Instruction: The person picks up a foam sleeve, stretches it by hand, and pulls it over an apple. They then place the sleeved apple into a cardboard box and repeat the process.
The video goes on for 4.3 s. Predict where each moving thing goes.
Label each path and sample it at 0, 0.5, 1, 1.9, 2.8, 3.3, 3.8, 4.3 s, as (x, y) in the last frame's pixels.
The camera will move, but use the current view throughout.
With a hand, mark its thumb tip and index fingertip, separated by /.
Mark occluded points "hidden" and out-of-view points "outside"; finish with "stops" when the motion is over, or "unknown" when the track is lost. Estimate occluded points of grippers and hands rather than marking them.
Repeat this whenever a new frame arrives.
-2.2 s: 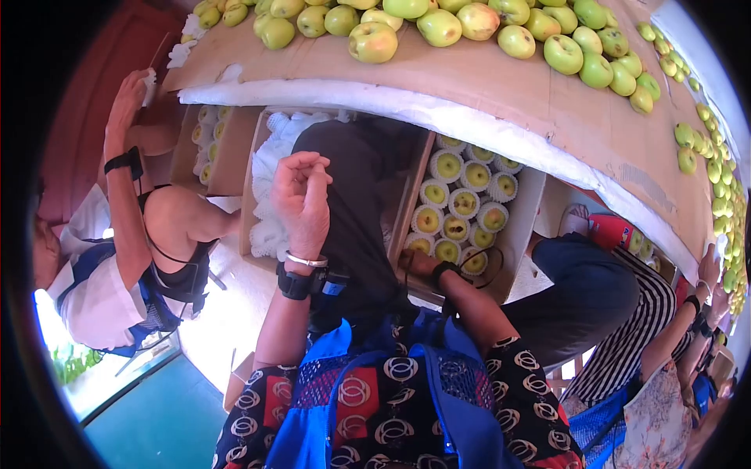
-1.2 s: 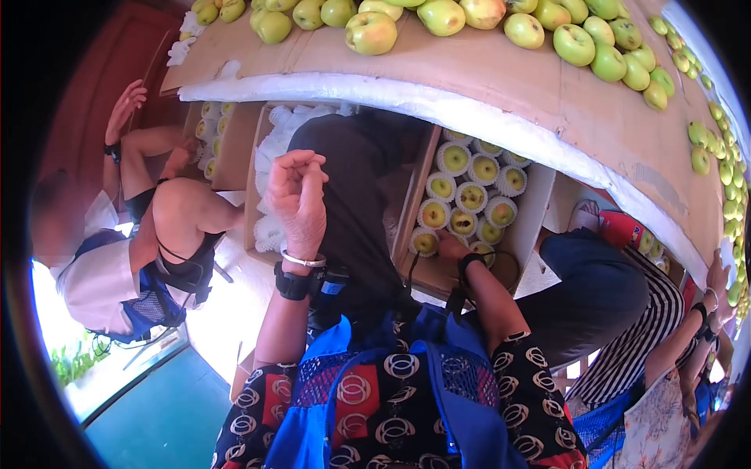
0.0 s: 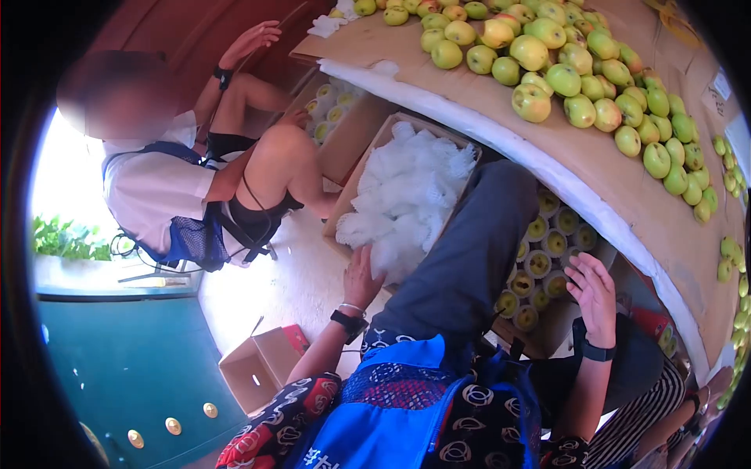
white foam net sleeve: hidden (367, 223) (380, 220) (363, 219) (362, 231) (479, 261) (555, 277) (569, 281)
left hand: (383, 274)/(369, 246) (363, 224)/(359, 216) (361, 216)/(359, 213) (346, 212)/(339, 207) (369, 219)/(368, 213) (468, 245)/(474, 223) (555, 263)/(555, 240) (559, 285)/(563, 257)
right hand: (589, 268)/(581, 255) (571, 259)/(563, 247) (562, 251)/(555, 239) (503, 260)/(498, 248) (505, 259)/(499, 251) (513, 287)/(515, 264) (567, 298)/(576, 279) (585, 280)/(596, 274)

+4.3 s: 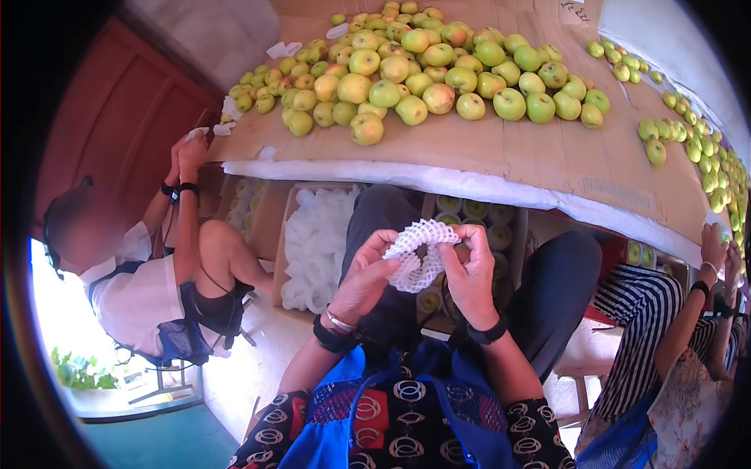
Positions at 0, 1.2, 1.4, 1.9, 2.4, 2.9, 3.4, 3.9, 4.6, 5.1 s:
white foam net sleeve: (419, 253) (388, 247) (409, 239) (383, 238) (410, 269) (418, 249) (413, 262) (402, 249) (406, 256) (396, 242)
left hand: (399, 261)/(400, 237) (366, 241)/(359, 237) (401, 255)/(385, 243) (386, 250)/(391, 234) (417, 277)/(428, 251) (396, 252)/(390, 222) (408, 254)/(422, 247) (380, 229)/(385, 220) (386, 234)/(390, 235) (358, 223)/(357, 227)
right hand: (443, 246)/(452, 236) (395, 287)/(408, 270) (435, 258)/(444, 251) (427, 288)/(451, 255) (416, 281)/(424, 220) (430, 250)/(438, 226) (414, 269)/(422, 235) (489, 231)/(499, 207) (418, 260)/(424, 245) (457, 236)/(449, 217)

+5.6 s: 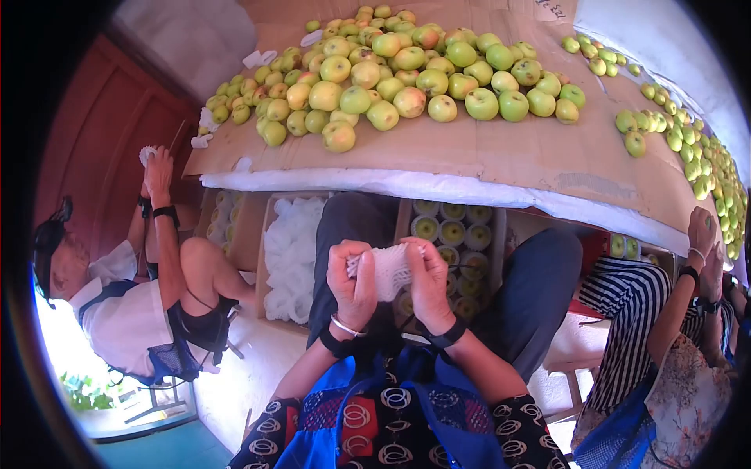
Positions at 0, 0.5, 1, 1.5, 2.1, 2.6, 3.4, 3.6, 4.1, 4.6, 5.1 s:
white foam net sleeve: (385, 271) (383, 271) (392, 247) (407, 225) (389, 209) (382, 220) (400, 257) (403, 254) (399, 249) (402, 241) (395, 223)
green apple: (513, 106) (513, 106) (513, 106) (513, 106) (509, 101) (516, 112) (456, 234) (439, 244) (450, 235) (435, 246) (414, 262)
left hand: (365, 254)/(364, 252) (354, 240)/(358, 235) (353, 228)/(353, 223) (409, 242)/(360, 188) (410, 231)/(397, 194) (395, 245)/(398, 201) (408, 287)/(410, 238) (405, 268)/(397, 218) (401, 263)/(389, 218) (408, 268)/(395, 213) (392, 234)/(382, 221)
right hand: (411, 248)/(400, 243) (404, 249)/(391, 254) (420, 220)/(422, 227) (413, 198)/(426, 196) (504, 114)/(511, 85) (504, 119)/(522, 103) (476, 245)/(441, 217) (470, 239)/(431, 224) (474, 229)/(434, 220) (459, 240)/(425, 231) (410, 282)/(414, 240)

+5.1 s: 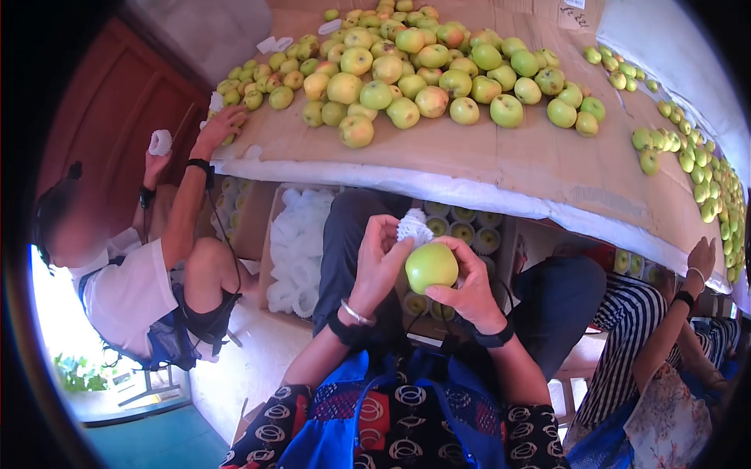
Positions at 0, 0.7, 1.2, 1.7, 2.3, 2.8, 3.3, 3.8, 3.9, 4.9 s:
white foam net sleeve: (413, 227) (415, 229) (431, 230) (424, 231) (426, 226) (423, 225) (416, 227) (414, 232) (409, 230) (436, 227)
green apple: (431, 269) (433, 258) (443, 243) (440, 247) (410, 242) (408, 235) (415, 240) (413, 238) (408, 235) (437, 230)
left hand: (410, 239)/(400, 224) (408, 250)/(403, 238) (428, 266)/(422, 261) (423, 262)/(410, 250) (397, 243)/(402, 221) (400, 244)/(395, 224) (422, 255)/(400, 225) (419, 257)/(394, 223) (413, 255)/(389, 223) (418, 269)/(417, 257)
right hand: (426, 289)/(432, 247) (421, 281)/(440, 240) (425, 262)/(463, 223) (425, 262)/(456, 218) (431, 259)/(452, 229) (428, 259)/(429, 250) (433, 249)/(440, 232) (418, 268)/(417, 259) (417, 267)/(420, 247) (437, 247)/(457, 223)

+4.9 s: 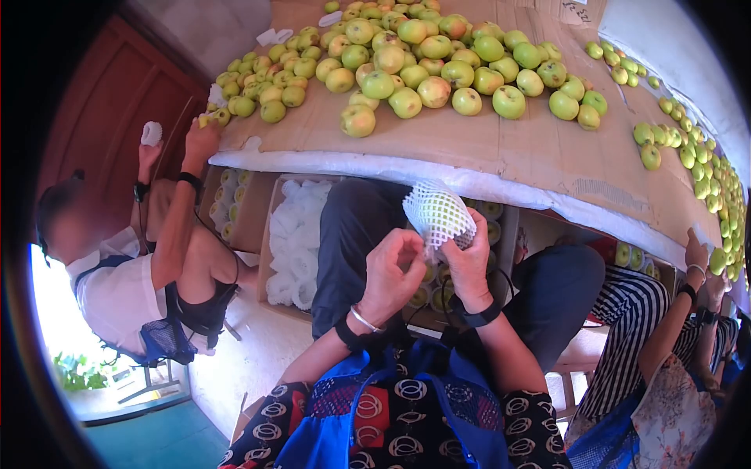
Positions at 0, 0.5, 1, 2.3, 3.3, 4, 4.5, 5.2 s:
white foam net sleeve: (439, 216) (442, 225) (426, 248) (417, 248) (415, 257) (404, 256) (408, 250) (403, 248)
green apple: (441, 218) (443, 225) (425, 247) (414, 248) (421, 256) (405, 252) (409, 242) (405, 240)
left hand: (421, 258)/(420, 246) (392, 211)/(381, 184) (397, 213)/(409, 213) (385, 217)/(405, 215) (408, 237)/(418, 238) (385, 229)/(414, 212) (384, 227)/(403, 223) (379, 224)/(407, 213)
right hand: (440, 236)/(460, 213) (451, 236)/(451, 212) (426, 248)/(422, 230) (423, 275)/(428, 264) (415, 269)/(428, 232) (439, 250)/(439, 239) (422, 268)/(427, 244) (417, 283)/(447, 231)

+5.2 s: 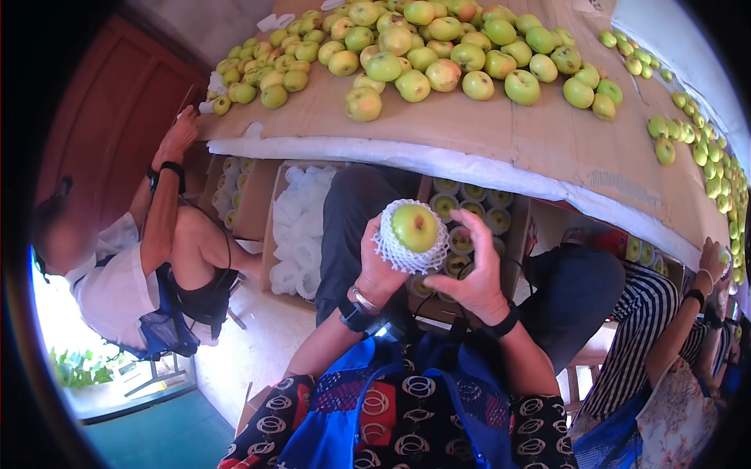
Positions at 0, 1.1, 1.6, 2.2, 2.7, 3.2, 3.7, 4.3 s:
white foam net sleeve: (411, 239) (433, 238) (446, 241) (454, 241) (454, 248) (455, 256) (479, 220) (489, 233)
green apple: (413, 231) (433, 238) (446, 241) (455, 242) (454, 251) (456, 260) (490, 219) (496, 233)
left hand: (385, 213)/(415, 202) (421, 226)/(426, 212) (435, 230)/(444, 220) (440, 224)/(463, 223) (457, 236)/(464, 219) (472, 246)/(459, 202) (423, 193)/(437, 194) (312, 206)/(306, 194)
right hand: (425, 278)/(458, 222) (452, 245)/(455, 208) (473, 229)/(461, 210) (484, 228)/(467, 205) (498, 238)/(495, 205) (462, 261)/(463, 231) (508, 207)/(485, 199) (509, 234)/(501, 220)

